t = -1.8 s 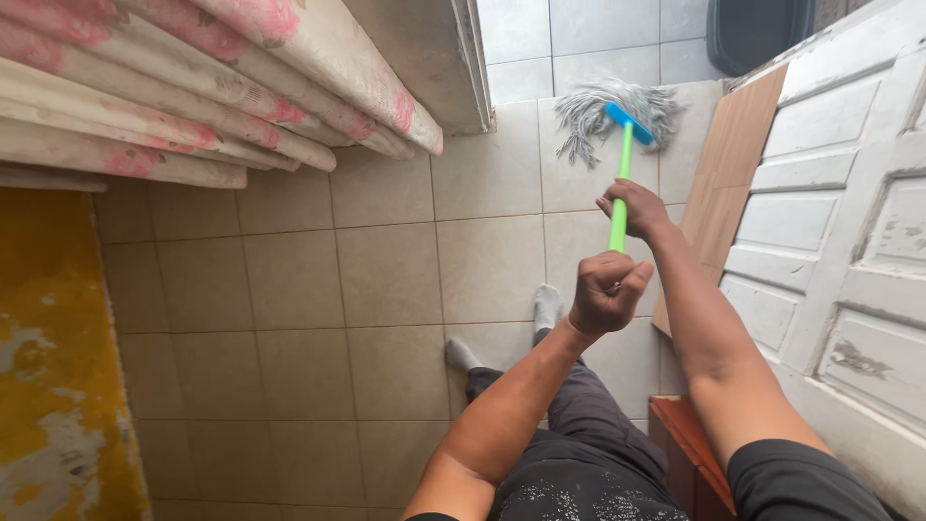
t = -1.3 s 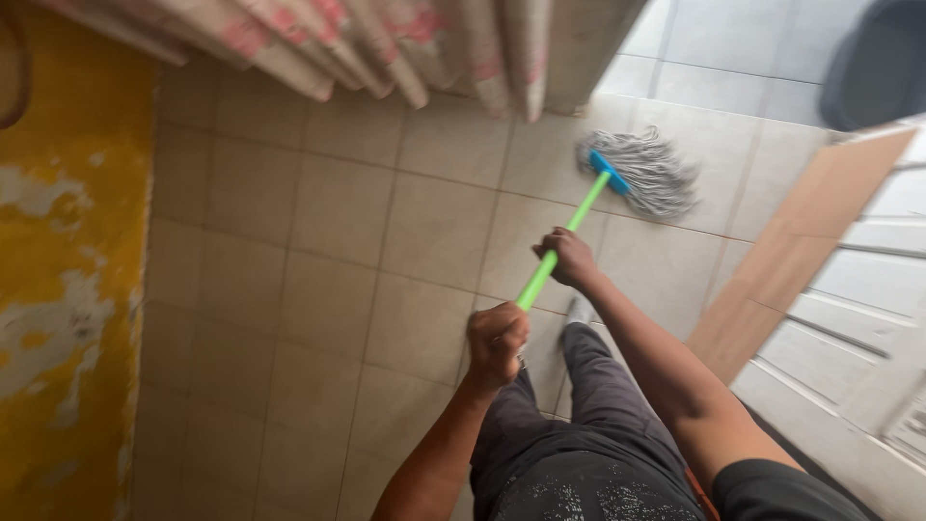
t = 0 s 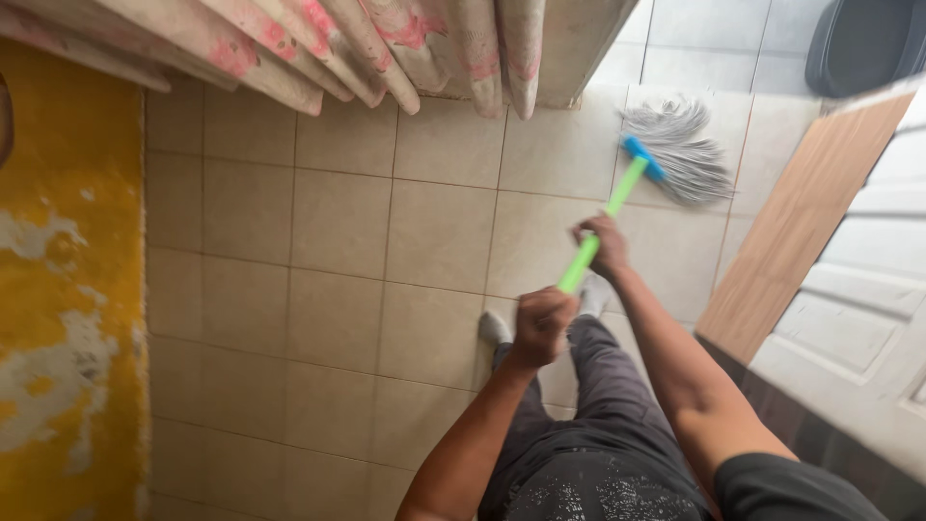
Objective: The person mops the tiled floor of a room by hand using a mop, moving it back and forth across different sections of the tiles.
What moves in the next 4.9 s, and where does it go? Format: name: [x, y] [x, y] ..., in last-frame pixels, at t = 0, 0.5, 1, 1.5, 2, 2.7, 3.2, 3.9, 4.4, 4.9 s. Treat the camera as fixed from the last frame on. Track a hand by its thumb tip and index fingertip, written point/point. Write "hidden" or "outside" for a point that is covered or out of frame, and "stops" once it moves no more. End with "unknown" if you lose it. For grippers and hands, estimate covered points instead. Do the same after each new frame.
string mop with green handle: [632, 177] [481, 219] [774, 164] [727, 230] [579, 290] [835, 176] [739, 369] [561, 367] [687, 395] [468, 351]
left hand: [572, 311]/[576, 309] [523, 393]/[509, 403] [826, 316]/[828, 320] [677, 409]/[680, 409] [585, 516]/[558, 501] [839, 333]/[825, 343] [699, 499]/[677, 505] outside outside outside
right hand: [574, 232]/[581, 230] [452, 291]/[467, 288] [696, 218]/[705, 227] [619, 287]/[632, 292] [507, 342]/[521, 343] [733, 231]/[746, 235] [646, 361]/[653, 372] [504, 392]/[518, 390] [604, 388]/[622, 400] [437, 379]/[450, 370]

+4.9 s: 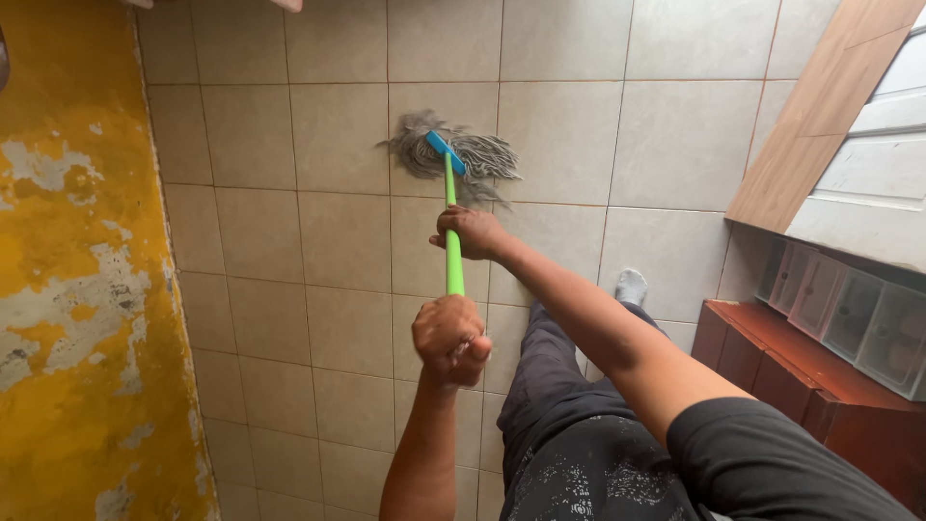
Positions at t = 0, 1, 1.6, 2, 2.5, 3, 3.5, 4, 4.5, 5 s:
string mop with green handle: [450, 179] [449, 183] [677, 159] [576, 141] [645, 90] [752, 26] [637, 14] outside outside outside
left hand: [489, 341]/[470, 342] [460, 370]/[462, 341] [526, 245]/[571, 293] [503, 312]/[509, 328] [703, 275]/[662, 295] [740, 175]/[687, 217] [820, 133]/[767, 176] outside/[825, 53] [848, 91]/[807, 150] [899, 80]/[843, 135]
right hand: [432, 242]/[447, 236] [436, 230]/[448, 232] [616, 200]/[626, 205] [520, 205]/[531, 209] [579, 181]/[591, 185] [641, 137]/[652, 145] [581, 140]/[594, 139] [760, 20]/[775, 23] [626, 103]/[637, 98] [753, 86]/[769, 88]

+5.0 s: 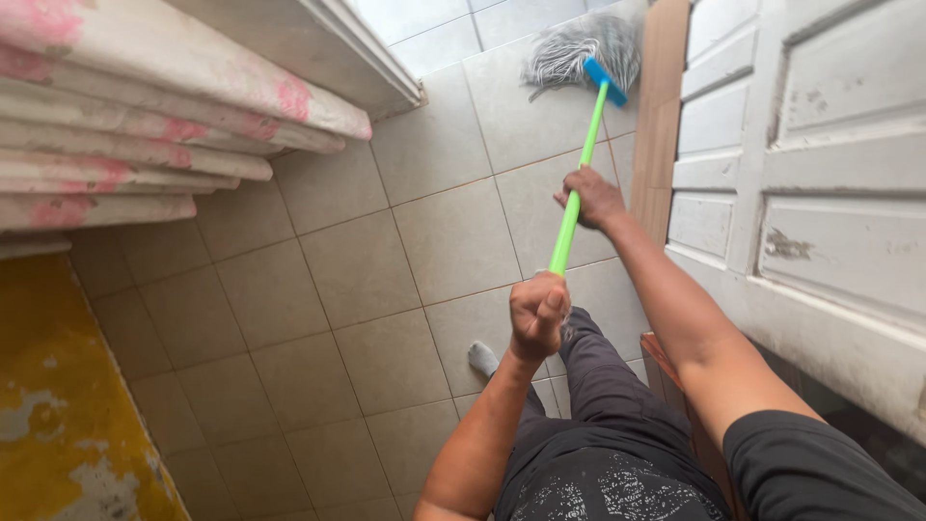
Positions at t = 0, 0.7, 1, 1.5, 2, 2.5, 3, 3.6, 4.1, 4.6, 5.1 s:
string mop with green handle: [598, 113] [562, 312] [565, 159] [405, 240] [513, 133] [413, 192] [446, 201] [379, 259] [276, 333] [521, 273] [303, 343]
left hand: [560, 287]/[556, 317] [503, 432]/[493, 453] [540, 321]/[535, 341] [438, 429]/[462, 440] [514, 280]/[516, 298] [451, 397]/[468, 411] [446, 395]/[454, 411] [336, 434]/[332, 427] outside [468, 412]/[457, 429] outside
right hand: [557, 198]/[570, 195] [525, 322]/[541, 335] [546, 207]/[560, 212] [432, 310]/[444, 301] [515, 189]/[529, 188] [452, 274]/[460, 268] [466, 272]/[476, 263] [404, 310]/[413, 302] [323, 382]/[334, 369] [505, 300]/[520, 299] [338, 382]/[350, 376]

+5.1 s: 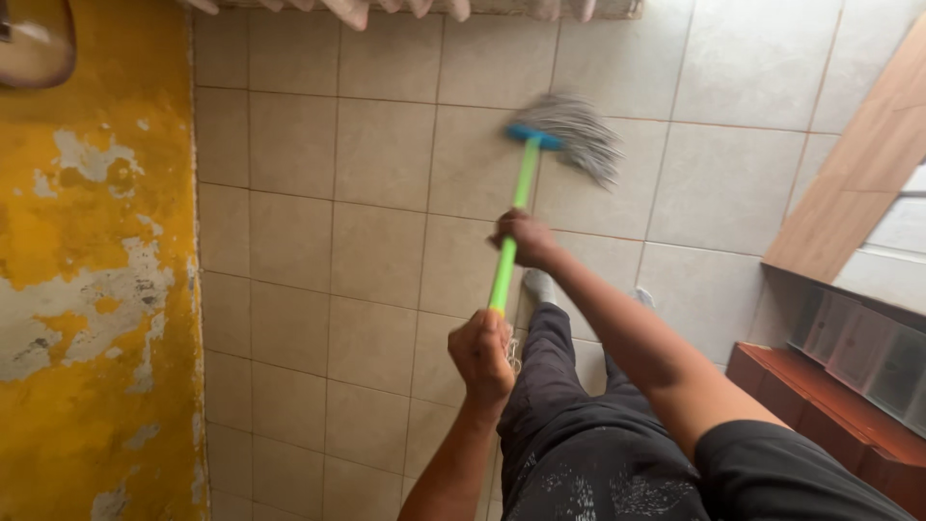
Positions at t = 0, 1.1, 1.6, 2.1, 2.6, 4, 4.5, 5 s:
string mop with green handle: [528, 165] [773, 222] [606, 219] [824, 226] [591, 253] [604, 245] [404, 220] [702, 255]
left hand: [492, 319]/[503, 335] [687, 333]/[666, 346] [597, 408]/[594, 432] [748, 344]/[721, 367] [529, 377]/[505, 402] [510, 375]/[515, 373] [379, 390]/[390, 410] [616, 387]/[599, 406]
right hand: [492, 240]/[504, 240] [663, 256]/[674, 265] [543, 298]/[553, 290] [701, 263]/[711, 268] [534, 282]/[544, 286] [545, 277]/[556, 281] [396, 294]/[407, 289] [610, 286]/[621, 290]

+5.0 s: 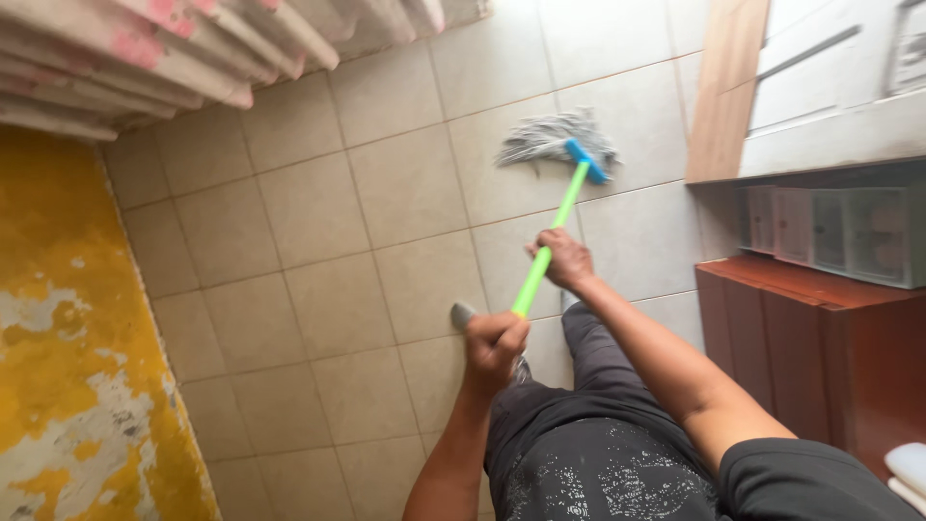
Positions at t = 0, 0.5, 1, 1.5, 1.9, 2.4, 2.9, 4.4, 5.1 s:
string mop with green handle: [576, 185] [656, 205] [619, 269] [670, 218] [747, 4] outside [729, 231] [649, 232] [649, 36]
left hand: [519, 323]/[514, 348] [601, 345]/[592, 370] [645, 488]/[632, 490] [709, 395]/[694, 408] [817, 145]/[799, 165] [824, 117]/[812, 138] [790, 392]/[762, 414] [729, 384]/[710, 404] [731, 173]/[718, 197]
right hand: [529, 248]/[542, 249] [589, 267]/[600, 267] [582, 327]/[590, 318] [622, 277]/[627, 273] [693, 112]/[696, 104] [695, 94]/[702, 86] [663, 292]/[674, 295] [613, 308]/[626, 302] [629, 140]/[634, 134]

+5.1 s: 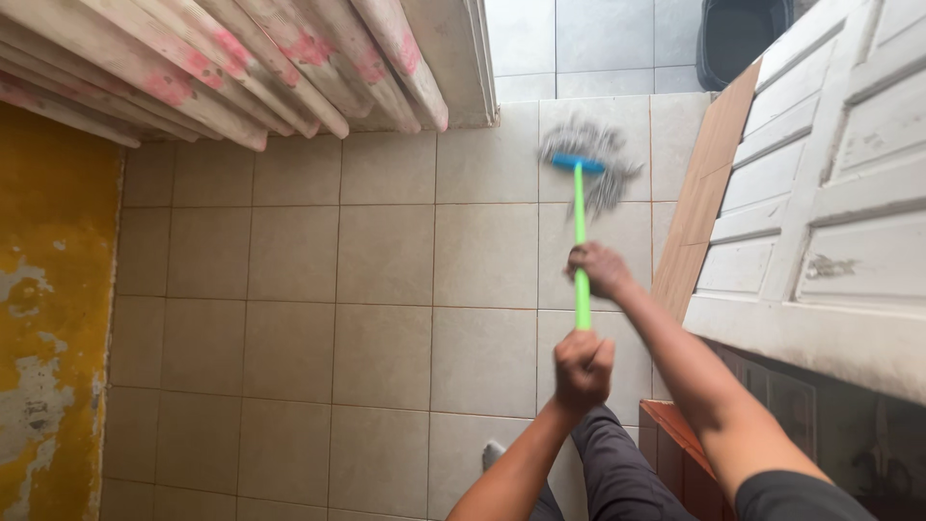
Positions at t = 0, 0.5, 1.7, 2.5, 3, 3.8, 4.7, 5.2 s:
string mop with green handle: [579, 194] [578, 202] [586, 137] [609, 352] [658, 190] [525, 276] [482, 195] [469, 261]
left hand: [607, 340]/[594, 358] [582, 374]/[586, 368] [621, 261]/[611, 285] outside [654, 333]/[628, 353] [533, 489]/[520, 512] [547, 347]/[542, 357] [491, 481]/[486, 496]
right hand: [566, 272]/[572, 268] [551, 294]/[566, 289] [580, 215]/[588, 211] [563, 410]/[575, 414] [609, 257]/[621, 258] [497, 370]/[510, 366] [506, 276]/[511, 274] [478, 364]/[483, 349]

